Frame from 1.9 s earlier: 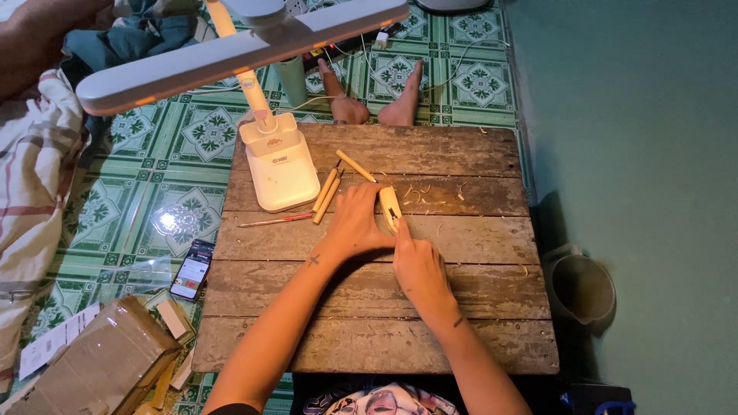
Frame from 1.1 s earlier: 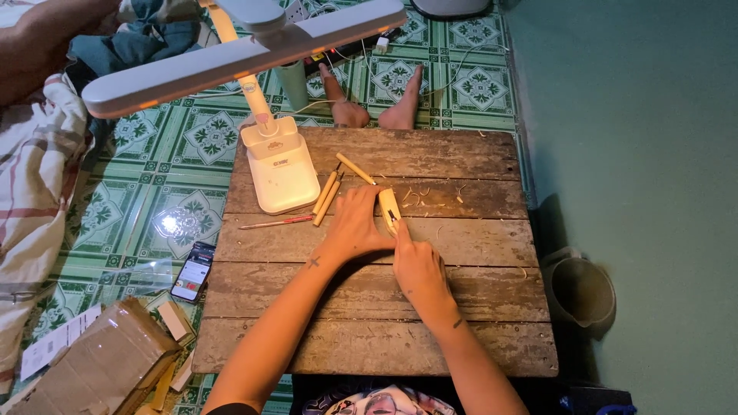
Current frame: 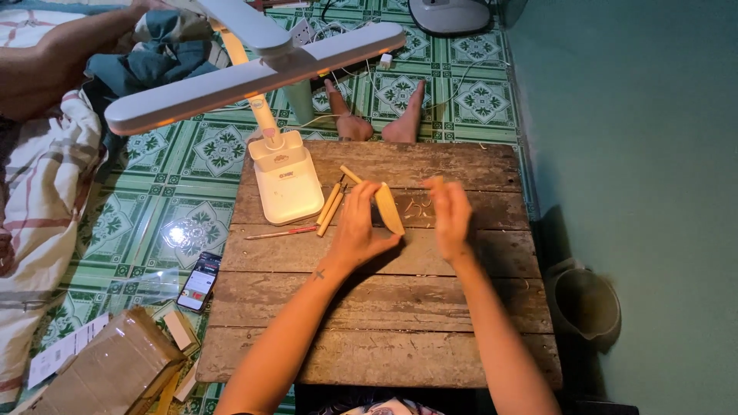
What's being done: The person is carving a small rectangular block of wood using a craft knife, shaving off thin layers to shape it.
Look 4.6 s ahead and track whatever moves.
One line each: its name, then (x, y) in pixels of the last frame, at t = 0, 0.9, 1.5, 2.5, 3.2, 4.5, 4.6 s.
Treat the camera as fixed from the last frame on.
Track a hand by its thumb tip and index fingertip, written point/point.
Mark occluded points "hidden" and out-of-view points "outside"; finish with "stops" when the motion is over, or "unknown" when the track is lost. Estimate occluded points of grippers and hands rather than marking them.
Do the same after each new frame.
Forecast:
small pale wooden block: (389, 210) (388, 209) (390, 210) (394, 226) (396, 235) stops
wooden-handled carving knife: (438, 184) (425, 205) (427, 220) (427, 216) (417, 222) (409, 252) (409, 251)
left hand: (397, 235)/(381, 185) (403, 232)/(380, 180) (379, 213)/(365, 183) (381, 227)/(386, 199) (398, 266)/(398, 207) (400, 268)/(390, 209) (400, 268)/(389, 210)
right hand: (438, 188)/(429, 190) (396, 216)/(420, 217) (385, 227)/(410, 225) (406, 237)/(419, 231) (400, 242)/(417, 244) (410, 264)/(411, 245) (410, 263)/(411, 244)

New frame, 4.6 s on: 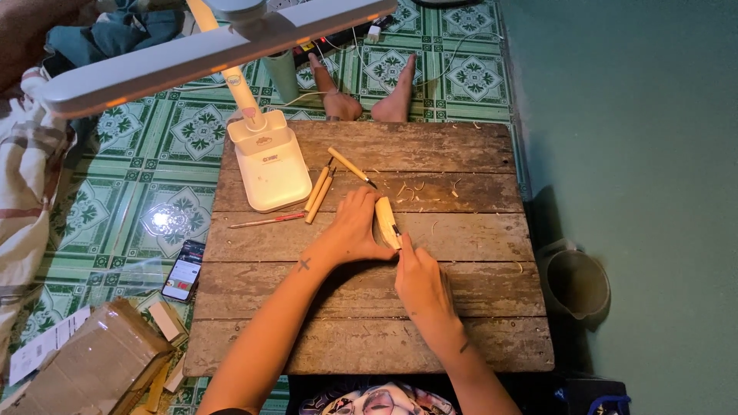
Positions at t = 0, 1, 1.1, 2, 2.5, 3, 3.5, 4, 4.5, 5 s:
wooden-handled carving knife: (401, 241) (399, 235) (399, 235) (408, 237) (405, 245) (421, 235) (399, 241) (404, 238) stops
right hand: (402, 253)/(403, 234) (400, 246)/(400, 228) (400, 247)/(400, 229) (407, 245)/(408, 228) (407, 255)/(407, 237) (422, 245)/(422, 227) (402, 254)/(403, 236) (404, 244)/(406, 228) stops

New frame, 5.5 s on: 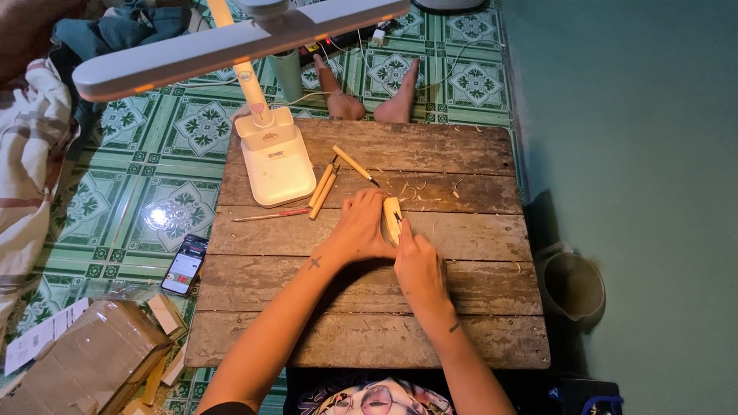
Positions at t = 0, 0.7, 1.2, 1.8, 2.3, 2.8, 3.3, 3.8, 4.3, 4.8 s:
wooden-handled carving knife: (401, 227) (400, 225) (403, 228) (406, 224) (429, 216) (414, 198) (412, 203) (427, 193) (433, 196) (411, 208)
left hand: (401, 256)/(386, 201) (403, 255)/(386, 198) (399, 256)/(388, 192) (398, 255)/(389, 194) (400, 254)/(389, 192) (394, 247)/(387, 179) (409, 231)/(397, 173) (405, 229)/(402, 176) (391, 222)/(383, 180) (395, 220)/(382, 178)
right hand: (401, 235)/(404, 219) (400, 233)/(405, 216) (404, 244)/(406, 225) (408, 233)/(408, 217) (432, 221)/(426, 216) (406, 213)/(405, 202) (406, 197)/(400, 196) (408, 194)/(409, 195) (420, 197)/(423, 194) (401, 209)/(402, 196)

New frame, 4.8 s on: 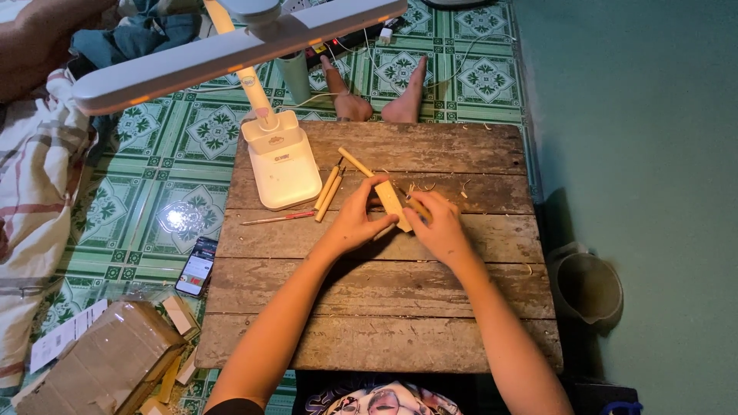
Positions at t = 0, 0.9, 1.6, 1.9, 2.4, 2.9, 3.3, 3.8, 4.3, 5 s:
small pale wooden block: (393, 206) (392, 214) (391, 215) (392, 216) (393, 215) (391, 215) (392, 215) (397, 220) stops
wooden-handled carving knife: (417, 207) (417, 234) (414, 242) (414, 242) (415, 243) (413, 242) (411, 240) (418, 234) (418, 237) (419, 241)
left hand: (401, 220)/(388, 178) (407, 248)/(390, 188) (406, 252)/(389, 187) (405, 251)/(386, 188) (404, 253)/(388, 192) (402, 251)/(389, 192) (403, 250)/(390, 191) (406, 257)/(392, 196) stops
right hand: (408, 209)/(408, 196) (418, 245)/(413, 227) (420, 253)/(413, 231) (420, 251)/(411, 231) (420, 252)/(411, 233) (417, 250)/(410, 232) (414, 246)/(407, 228) (424, 241)/(416, 222) (418, 243)/(412, 222) (424, 249)/(413, 231)

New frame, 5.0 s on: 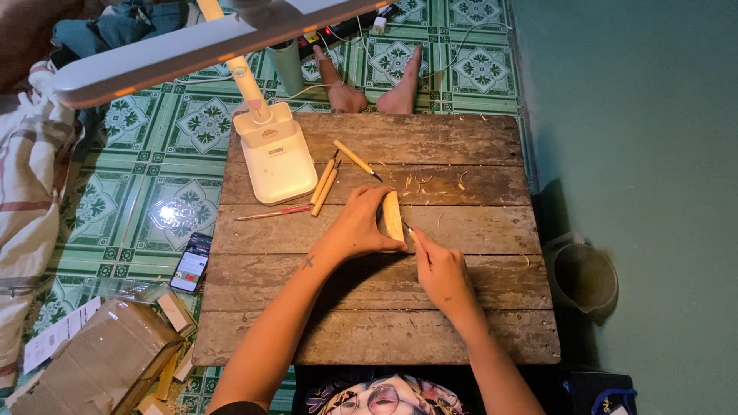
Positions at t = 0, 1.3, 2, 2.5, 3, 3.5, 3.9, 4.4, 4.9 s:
wooden-handled carving knife: (414, 236) (408, 230) (403, 217) (407, 223) (403, 215) (431, 202) (425, 186) (433, 181) (442, 174)
right hand: (419, 244)/(408, 227) (407, 236)/(404, 220) (403, 224)/(402, 210) (410, 230)/(407, 214) (402, 221)/(401, 212) (400, 216)/(418, 209) (406, 201)/(409, 200) (405, 199)/(420, 199) (426, 187)/(420, 178)

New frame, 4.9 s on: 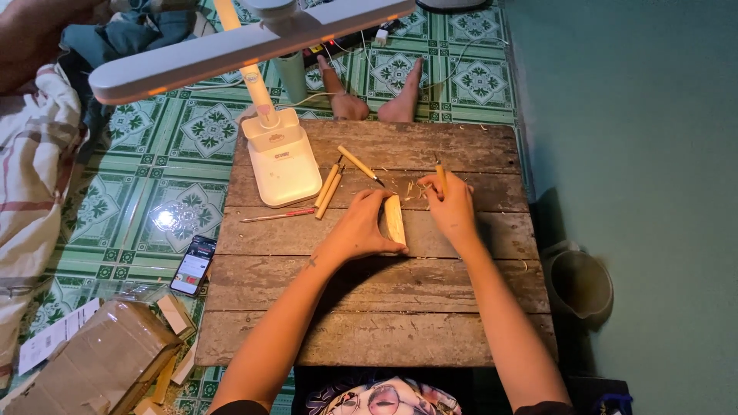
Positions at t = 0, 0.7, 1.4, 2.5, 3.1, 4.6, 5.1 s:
wooden-handled carving knife: (442, 180) (444, 213) (431, 199) (425, 209) (429, 212) (407, 241) (406, 239)
left hand: (401, 255)/(390, 196) (377, 241)/(391, 185) (381, 218)/(393, 195) (388, 226)/(388, 198) (383, 233)/(390, 211) (396, 245)/(381, 188) (395, 244)/(381, 188)
right hand: (427, 192)/(420, 183) (441, 221)/(446, 227) (409, 225)/(414, 192) (407, 220)/(414, 207) (422, 219)/(419, 207) (415, 258)/(412, 232) (412, 261)/(409, 230)

